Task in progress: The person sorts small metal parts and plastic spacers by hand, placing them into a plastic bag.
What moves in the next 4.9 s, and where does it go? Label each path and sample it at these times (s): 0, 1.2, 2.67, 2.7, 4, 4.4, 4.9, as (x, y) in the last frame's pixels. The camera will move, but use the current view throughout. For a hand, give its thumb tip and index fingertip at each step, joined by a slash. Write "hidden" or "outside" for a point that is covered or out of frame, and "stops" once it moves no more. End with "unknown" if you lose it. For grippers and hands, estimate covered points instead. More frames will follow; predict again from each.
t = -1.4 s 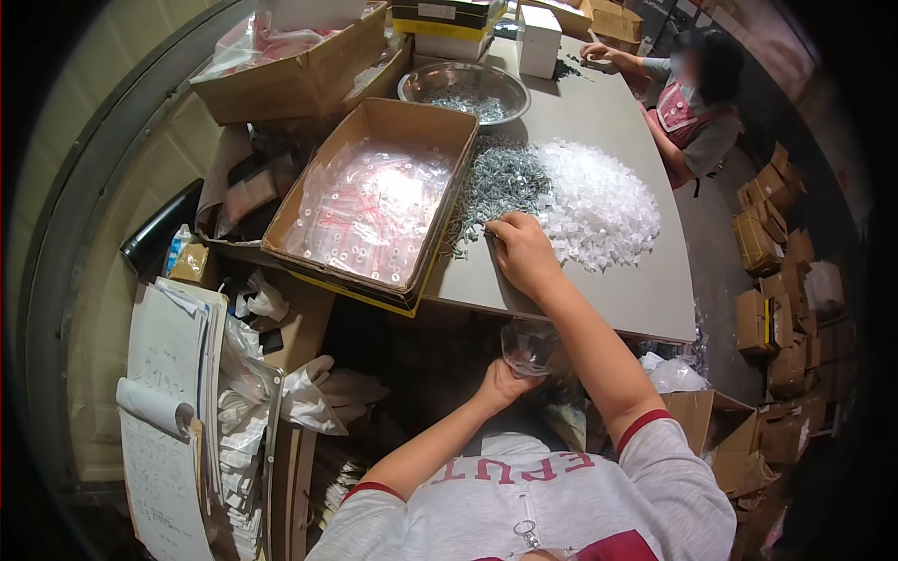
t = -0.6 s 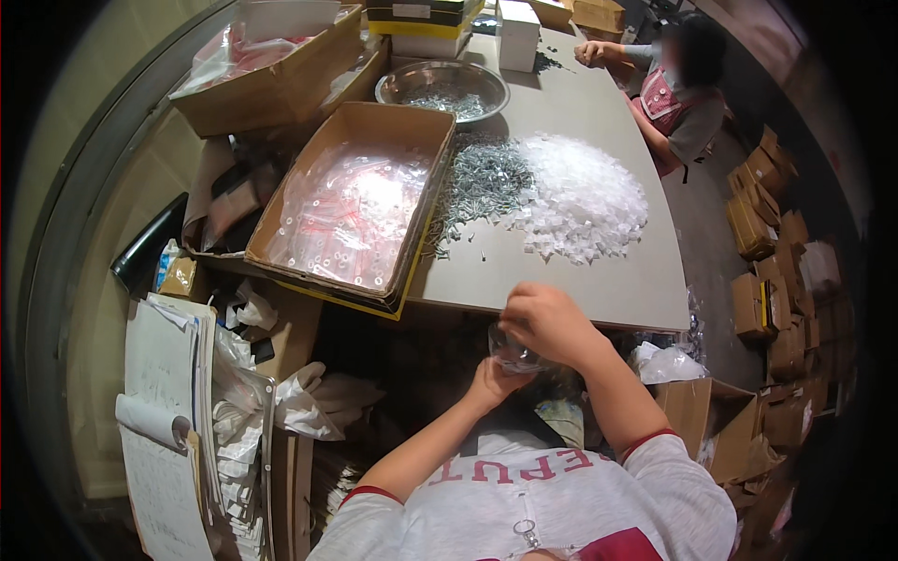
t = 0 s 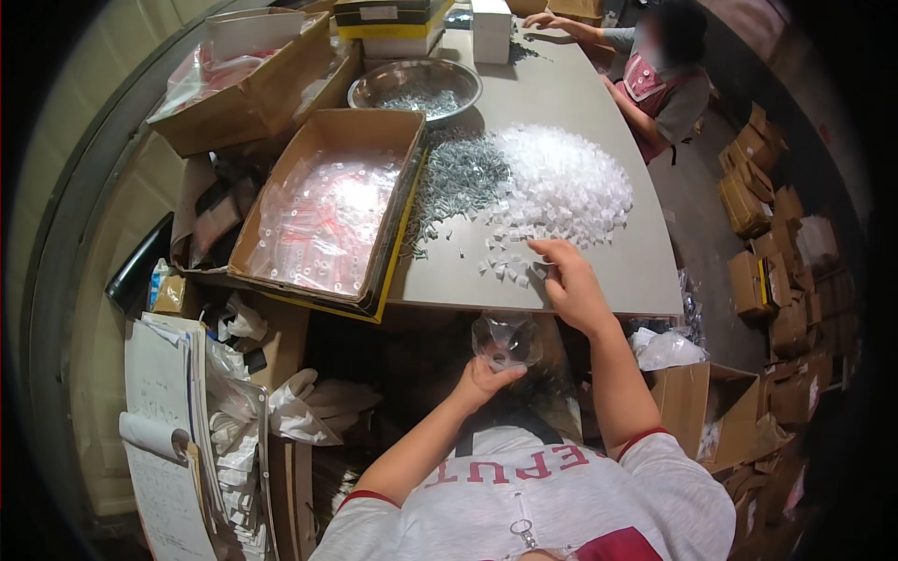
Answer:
small clear plastic bag: (500, 367) (497, 364) (492, 366) (492, 367) (459, 388) (494, 378) (547, 342)
bunch of white plastic spacers: (514, 268) (502, 282) (496, 351) (496, 352) hidden hidden hidden
left hand: (522, 374)/(513, 352) (523, 371)/(513, 346) (519, 360)/(516, 335) (518, 361)/(516, 334) (489, 414)/(488, 361) (484, 375)/(483, 366) (477, 319)/(473, 317)
right hand: (554, 276)/(534, 247) (501, 289)/(499, 270) (503, 325)/(503, 320) (503, 325)/(503, 320) (475, 406)/(470, 397) (500, 385)/(505, 375) (574, 354)/(585, 351)

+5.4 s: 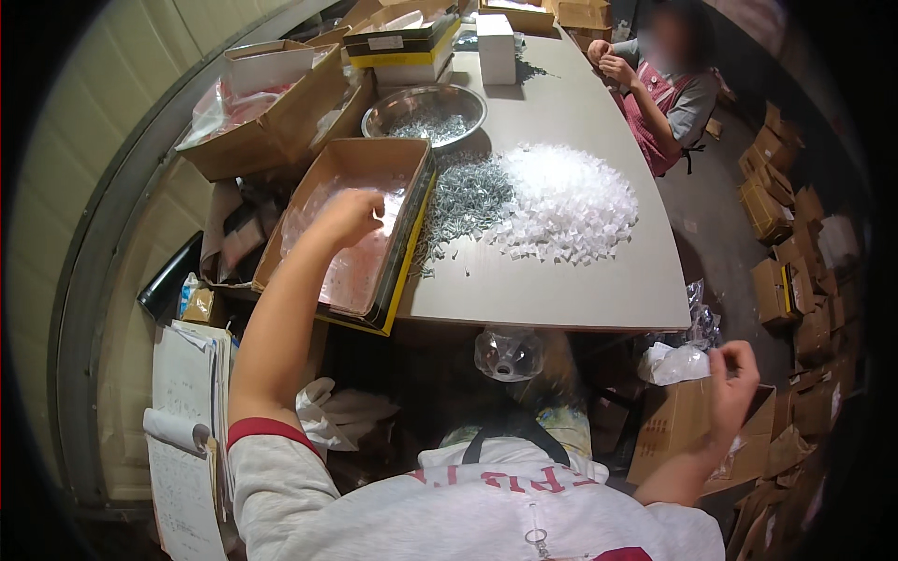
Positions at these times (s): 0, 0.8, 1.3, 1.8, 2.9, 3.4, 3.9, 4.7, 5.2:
small clear plastic bag: hidden (490, 348) (479, 355) (478, 371) (461, 389) (511, 386) stops
bunch of small metal screws: hidden hidden hidden hidden hidden (432, 252) (472, 282) stops
left hand: (377, 233)/(379, 215) (472, 353)/(472, 342) (481, 363)/(493, 366) (495, 380)/(486, 382) (482, 386)/(459, 364) (524, 394)/(518, 379) (526, 390)/(524, 376) (528, 386)/(525, 367) (529, 381)/(526, 370)
right hand: (715, 354)/(722, 359) (511, 362)/(510, 353) (498, 375)/(490, 366) (508, 380)/(502, 372) (485, 398)/(466, 395) (449, 255)/(431, 238) (504, 301)/(497, 269) (498, 299)/(491, 273) (494, 301)/(487, 285)

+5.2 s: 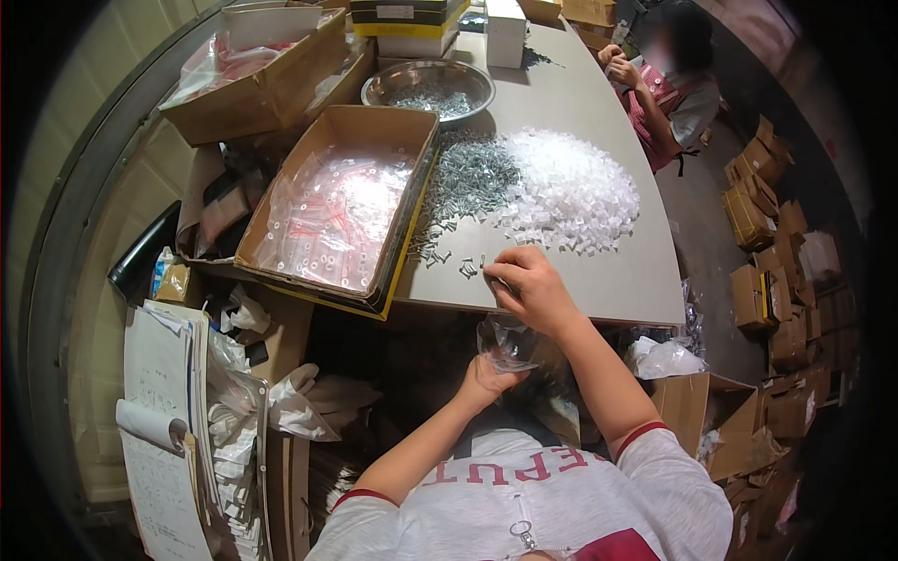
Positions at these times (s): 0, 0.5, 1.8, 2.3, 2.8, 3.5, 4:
bunch of white plastic spacers: hidden hidden hidden hidden (545, 270) (538, 288) (525, 274)
right hand: (498, 286)/(493, 269) (484, 277)/(475, 266) (483, 285)/(481, 265) (550, 298)/(545, 288) (573, 280)/(556, 255) (545, 300)/(543, 287) (544, 272)/(525, 254)

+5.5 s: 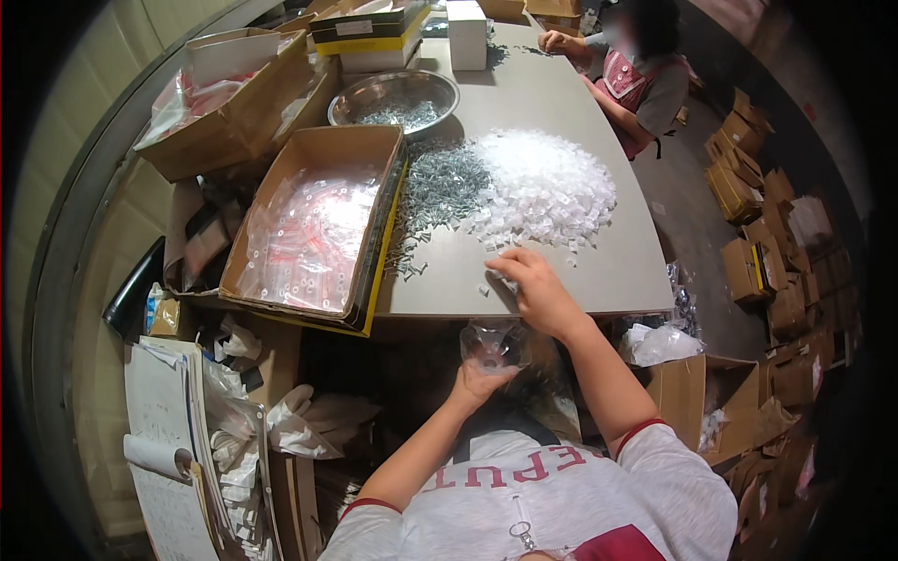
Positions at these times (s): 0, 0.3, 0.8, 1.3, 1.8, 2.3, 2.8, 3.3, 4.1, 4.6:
small clear plastic bag: (490, 370) (489, 373) (485, 374) (466, 391) (499, 402) (748, 351) hidden hidden hidden hidden
small clear plastic bag: hidden hidden hidden hidden hidden hidden hidden (387, 256) (480, 358) (488, 376)
left hand: (514, 373)/(502, 353) (513, 369)/(499, 352) (510, 371)/(507, 352) (476, 404)/(471, 373) (485, 394)/(482, 393) (316, 261)/(316, 241) (339, 275)/(334, 266) (378, 266)/(383, 281) (478, 368)/(480, 371) (495, 384)/(484, 391)
right hand: (519, 286)/(492, 265) (518, 321)/(479, 319) (520, 332)/(487, 325) (480, 409)/(487, 400) (516, 401)/(519, 394) (746, 362)/(749, 373) (639, 341)/(646, 336) (533, 359)/(536, 337) (499, 368)/(497, 350) (503, 382)/(494, 373)

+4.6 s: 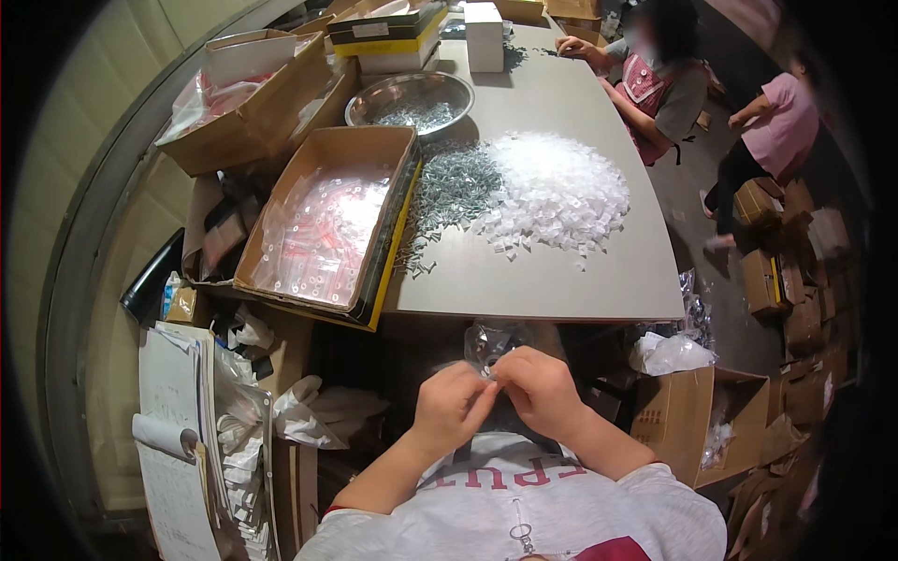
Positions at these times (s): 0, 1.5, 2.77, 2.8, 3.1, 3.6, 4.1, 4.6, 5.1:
bunch of small metal screws: hidden (436, 262) (459, 278) (459, 278) (463, 278) (467, 285) (473, 294) hidden hidden
left hand: (496, 384)/(484, 391) (513, 391)/(510, 372) (524, 374)/(520, 360) stops
right hand: (504, 383)/(495, 373) (454, 271)/(437, 257) (495, 305)/(492, 295) (494, 308)/(490, 297) (472, 282)/(461, 268) (486, 293)/(464, 272) (478, 303)/(467, 284) (461, 287)/(450, 260) (426, 279)/(426, 268)

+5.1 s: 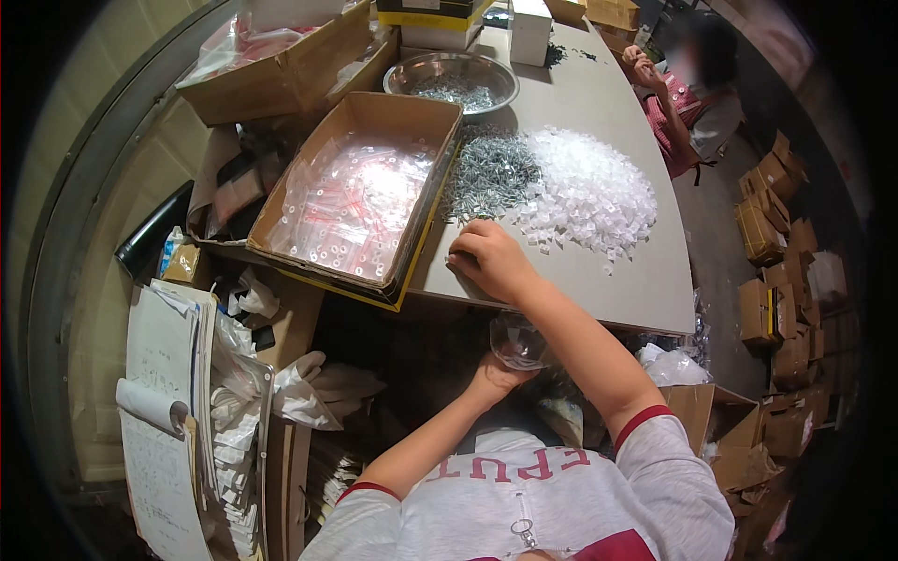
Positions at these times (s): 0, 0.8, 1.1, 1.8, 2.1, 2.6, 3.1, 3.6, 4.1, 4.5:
bunch of white plastic spacers: hidden hidden hidden hidden (560, 272) (556, 272) (551, 261) (509, 347) hidden hidden
left hand: (538, 369)/(532, 352) (538, 370)/(530, 350) (538, 372)/(530, 342) (528, 371)/(522, 350) (528, 370)/(518, 351) (529, 371)/(521, 355) (528, 370)/(520, 351) (528, 369)/(517, 355) (530, 368)/(517, 348) (529, 367)/(514, 346)
right hand: (452, 263)/(453, 251) (471, 271)/(463, 240) (471, 282)/(465, 269) (622, 275)/(616, 243) (585, 287)/(572, 256) (553, 280)/(560, 259) (558, 275)/(549, 252) (568, 314)/(543, 295) (590, 279)/(573, 248) (577, 285)/(564, 260)

